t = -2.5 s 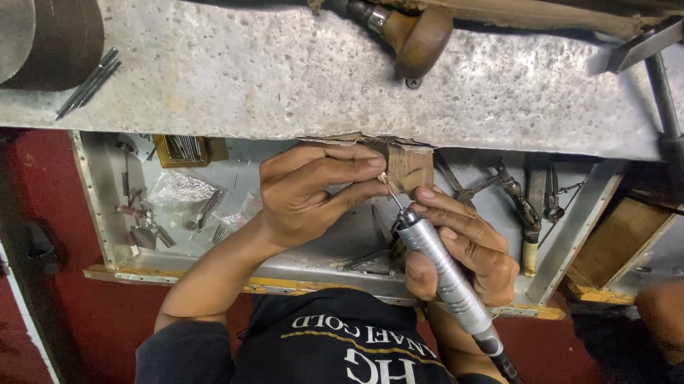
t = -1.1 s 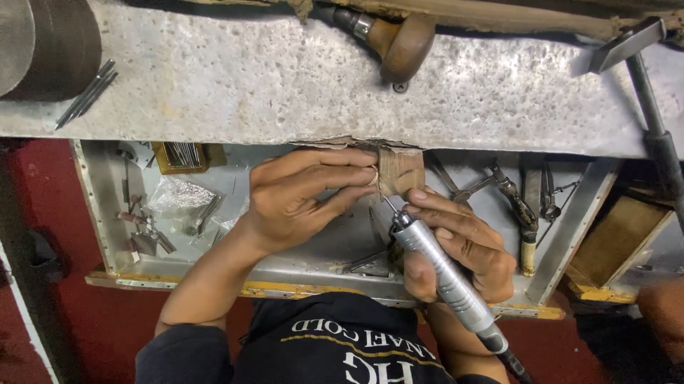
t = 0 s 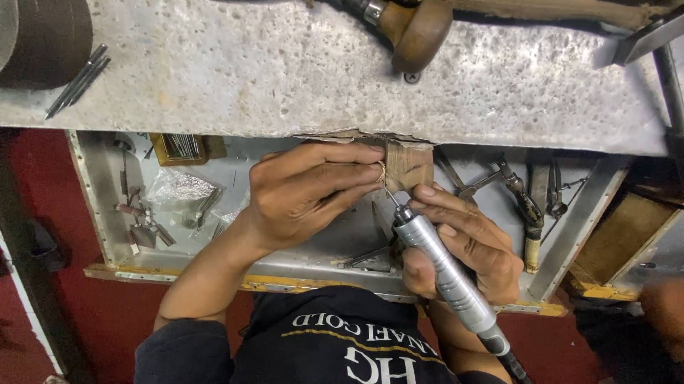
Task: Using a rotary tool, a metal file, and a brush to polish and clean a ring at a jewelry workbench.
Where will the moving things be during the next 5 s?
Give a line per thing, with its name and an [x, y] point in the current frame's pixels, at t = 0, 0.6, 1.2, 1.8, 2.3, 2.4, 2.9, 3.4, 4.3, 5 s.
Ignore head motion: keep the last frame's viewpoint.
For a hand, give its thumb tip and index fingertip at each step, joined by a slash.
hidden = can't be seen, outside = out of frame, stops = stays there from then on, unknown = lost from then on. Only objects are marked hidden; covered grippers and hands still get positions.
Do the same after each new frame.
silver rotary tool handpiece: [447, 271] [445, 272] [445, 271] [444, 271] [445, 271] [444, 271] [444, 271] [449, 272] [466, 272] [462, 272]
left hand: [368, 176]/[376, 170] [369, 176]/[376, 171] [369, 177]/[377, 170] [369, 178]/[374, 171] [369, 178]/[375, 171] [367, 177]/[374, 171] [368, 177]/[376, 170] [375, 186]/[375, 168] [373, 190]/[378, 177] [372, 184]/[380, 181]
right hand: [409, 266]/[425, 225] [404, 264]/[420, 226] [404, 265]/[420, 226] [407, 262]/[421, 227] [409, 258]/[420, 225] [415, 253]/[421, 223] [414, 254]/[421, 223] [421, 269]/[436, 230] [426, 258]/[434, 229] [423, 261]/[435, 224]

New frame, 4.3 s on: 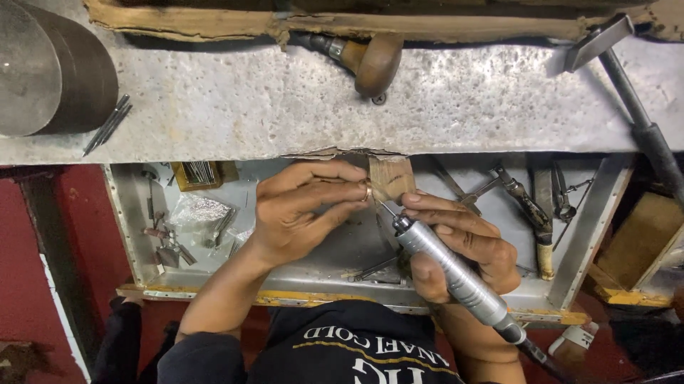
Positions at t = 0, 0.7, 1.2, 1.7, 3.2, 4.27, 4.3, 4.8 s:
small gold ring: [369, 191] [368, 188] [368, 188] [368, 189] [369, 193] [358, 208] [356, 211] [355, 238]
left hand: [360, 199]/[361, 186] [356, 194]/[362, 190] [358, 193]/[363, 190] [356, 194]/[365, 190] [361, 197]/[365, 192] [366, 218]/[353, 209] [367, 221]/[351, 210] [366, 252]/[322, 224]
right hand: [414, 261]/[422, 234] [412, 263]/[421, 228] [406, 265]/[414, 228] [407, 267]/[412, 229] [411, 276]/[417, 233] [437, 263]/[451, 232] [436, 261]/[451, 230] [435, 250]/[457, 229]

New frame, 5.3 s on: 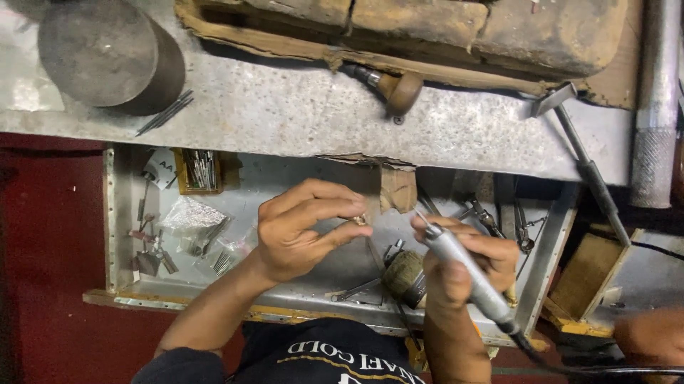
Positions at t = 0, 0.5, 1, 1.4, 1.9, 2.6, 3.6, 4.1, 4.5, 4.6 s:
small gold ring: [360, 220] [346, 253] [340, 313] hidden hidden [347, 229] [352, 185] stops
silver rotary tool handpiece: [470, 273] [454, 214] [452, 217] [466, 214] [457, 211] stops
left hand: [371, 228]/[361, 206] [354, 268]/[348, 253] [348, 325]/[338, 315] [337, 314]/[338, 310] [335, 316]/[336, 312] [339, 246]/[354, 229] [340, 203]/[356, 185] [339, 203]/[351, 189] [344, 203]/[354, 183] [345, 203]/[353, 183]
right hand: [451, 265]/[462, 241] [449, 213]/[434, 221] [458, 234]/[442, 243] [482, 239]/[458, 227] [478, 240]/[452, 228] [436, 263]/[432, 237] unknown

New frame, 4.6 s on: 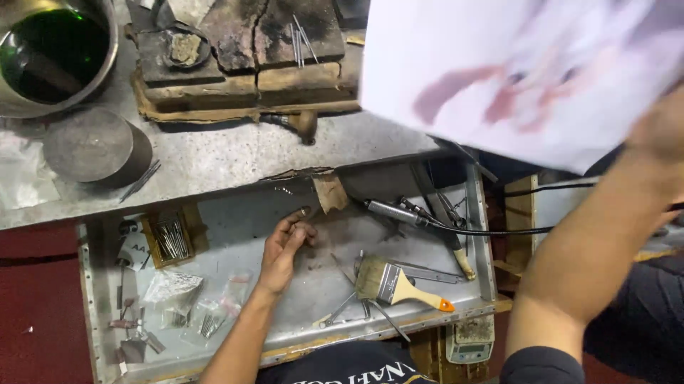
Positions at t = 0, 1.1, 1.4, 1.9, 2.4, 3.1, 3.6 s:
printed photo of rings: [513, 66] [513, 81] [514, 84] [510, 86] stops
right hand: outside [665, 81]/[680, 66] [673, 78]/outside [672, 72]/outside [669, 72]/[683, 62] [667, 73]/[682, 67] [670, 68]/[683, 56]

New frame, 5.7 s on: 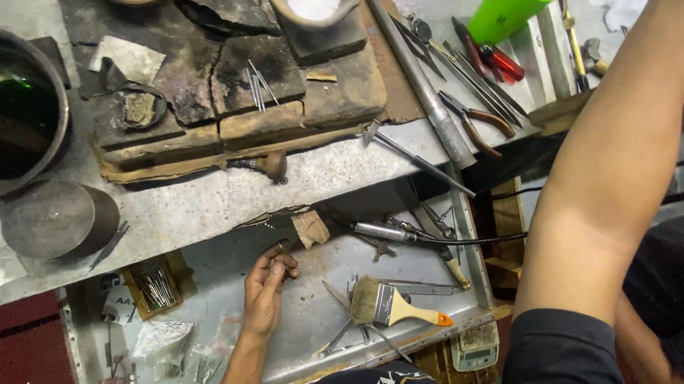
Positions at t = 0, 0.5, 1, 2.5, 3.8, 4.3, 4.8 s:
small gold ring: [280, 246] [281, 246] [283, 247] [293, 274] [308, 284] [333, 302] [332, 303]
pointed metal file: [366, 323] [366, 323] [366, 323] [376, 272] [374, 268] [371, 271] [369, 269]
left hand: [280, 265]/[285, 246] [281, 264]/[285, 247] [283, 266]/[288, 247] [301, 286]/[293, 276] [306, 287]/[306, 280] [322, 301]/[320, 290] [323, 302]/[322, 294]

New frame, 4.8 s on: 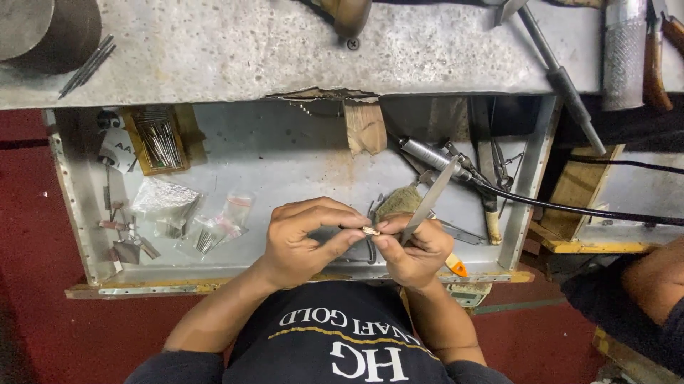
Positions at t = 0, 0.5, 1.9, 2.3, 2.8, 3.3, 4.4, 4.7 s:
small gold ring: [370, 230] [367, 237] [349, 146] [348, 144] [351, 150] stops
pointed metal file: [426, 205] [414, 214] [370, 175] stops
left hand: [362, 229]/[365, 220] [362, 231]/[368, 222] [350, 152]/[346, 145] [349, 152]/[346, 144] [352, 159]/[350, 150] stops
right hand: [376, 235]/[381, 229] [363, 249]/[376, 241] [384, 218]/[383, 203] [383, 216]/[381, 200] [383, 217]/[386, 196] [389, 228]/[390, 207] [388, 225]/[393, 205] [386, 222]/[391, 203]

